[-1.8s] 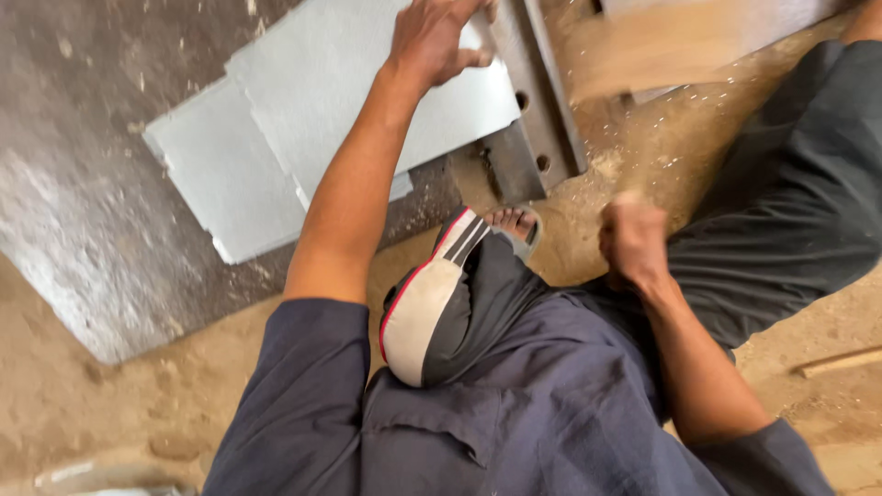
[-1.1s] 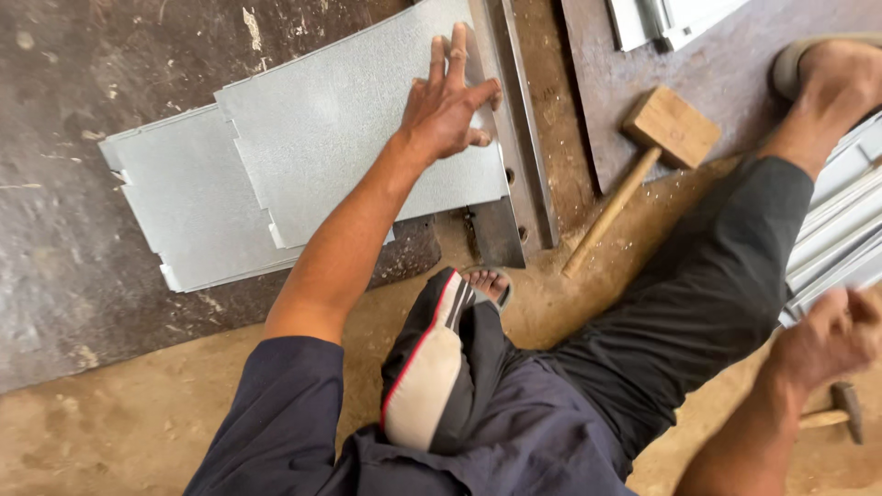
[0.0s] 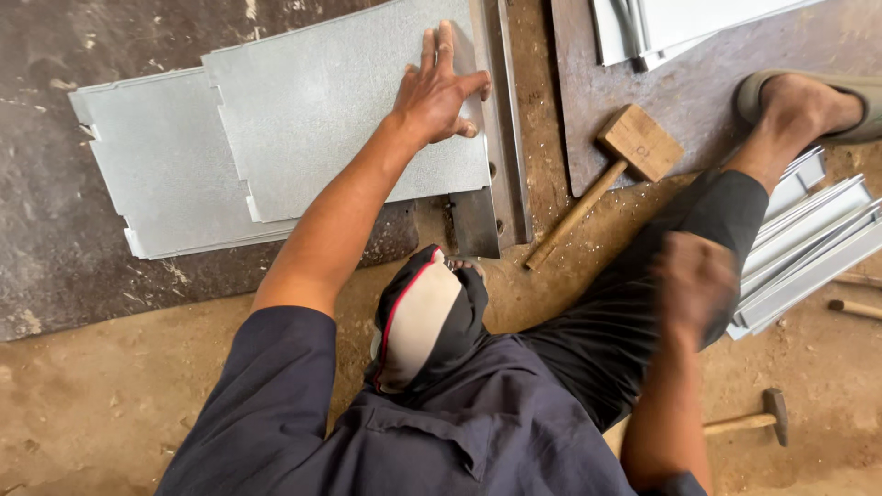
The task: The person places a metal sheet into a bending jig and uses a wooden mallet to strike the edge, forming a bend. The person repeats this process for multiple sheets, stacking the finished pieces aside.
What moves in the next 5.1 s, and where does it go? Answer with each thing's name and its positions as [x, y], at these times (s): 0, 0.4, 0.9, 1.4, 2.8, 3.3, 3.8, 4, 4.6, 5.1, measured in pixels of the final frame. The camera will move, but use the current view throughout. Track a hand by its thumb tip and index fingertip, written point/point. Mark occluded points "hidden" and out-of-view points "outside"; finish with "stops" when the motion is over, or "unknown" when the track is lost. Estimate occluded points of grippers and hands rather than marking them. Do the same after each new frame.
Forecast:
wooden mallet: [635, 149] [640, 142] [544, 17] outside outside [577, 25] [559, 103] [534, 141] [525, 61] [579, 28]
notched galvanized metal sheet: [347, 113] [355, 121] [357, 124] [358, 124] [356, 123] [357, 120] [358, 126] [358, 127] [356, 119] [356, 119]
left hand: [472, 131]/[481, 93] [474, 139]/[484, 99] [479, 142]/[486, 102] [481, 144]/[487, 102] [472, 141]/[482, 74] [478, 150]/[459, 46] [471, 149]/[459, 52] [468, 152]/[460, 56] [467, 154]/[457, 60] [468, 159]/[457, 67]
right hand: [672, 240]/[672, 248] [586, 192]/[581, 205] [542, 127]/[534, 163] [538, 111]/[535, 142] [541, 106]/[538, 144] [546, 170]/[543, 198] [552, 220]/[547, 245] [546, 239]/[541, 262] [540, 176]/[530, 204] [552, 150]/[538, 176]

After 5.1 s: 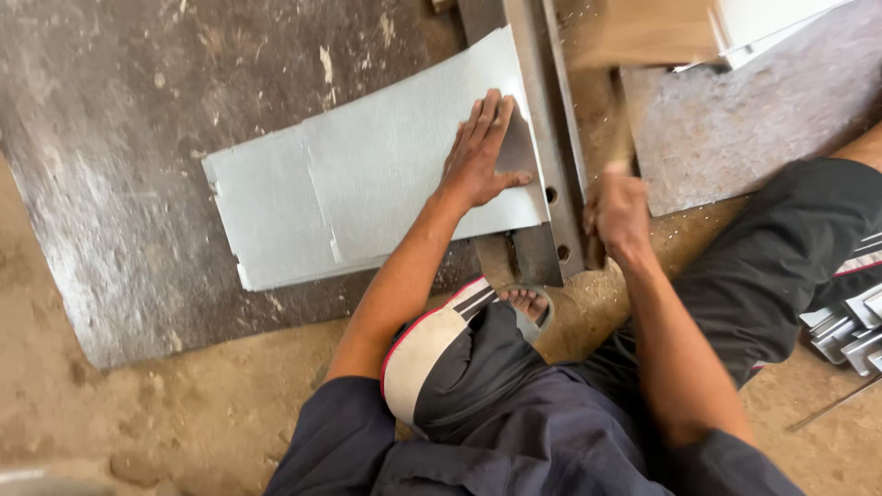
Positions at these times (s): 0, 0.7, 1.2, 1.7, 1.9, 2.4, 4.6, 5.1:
wooden mallet: [637, 39] [733, 67] [762, 110] [735, 159] [614, 197] [615, 187] [615, 187] [636, 67]
notched galvanized metal sheet: [418, 158] [420, 154] [419, 170] [417, 178] [418, 164] [415, 173] [417, 162] [424, 164]
left hand: [529, 184]/[510, 97] [542, 174]/[519, 89] [542, 172]/[520, 85] [540, 172]/[546, 94] [533, 165]/[550, 105] [555, 115]/[550, 113] [527, 163]/[544, 116] [548, 187]/[559, 117]
right hand: [619, 167]/[606, 196] [640, 197]/[625, 219] [662, 233]/[638, 259] [664, 267]/[644, 294] [629, 284]/[626, 313] [631, 275]/[624, 303] [625, 301]/[617, 327] [626, 188]/[618, 215]

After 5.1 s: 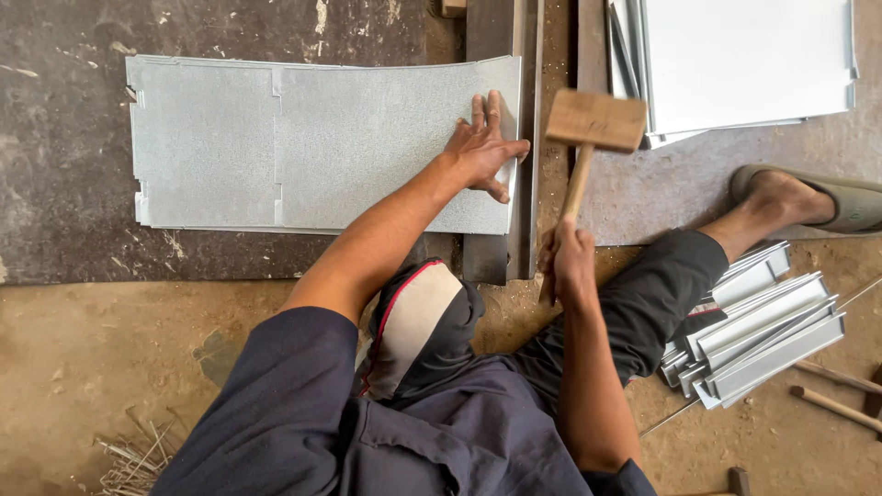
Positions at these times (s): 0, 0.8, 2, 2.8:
wooden mallet: [594, 127] [757, 50] [624, 63] [626, 36]
right hand: [562, 221]/[552, 242] [600, 187]/[579, 208] [562, 184]/[555, 210] [585, 171]/[568, 199]

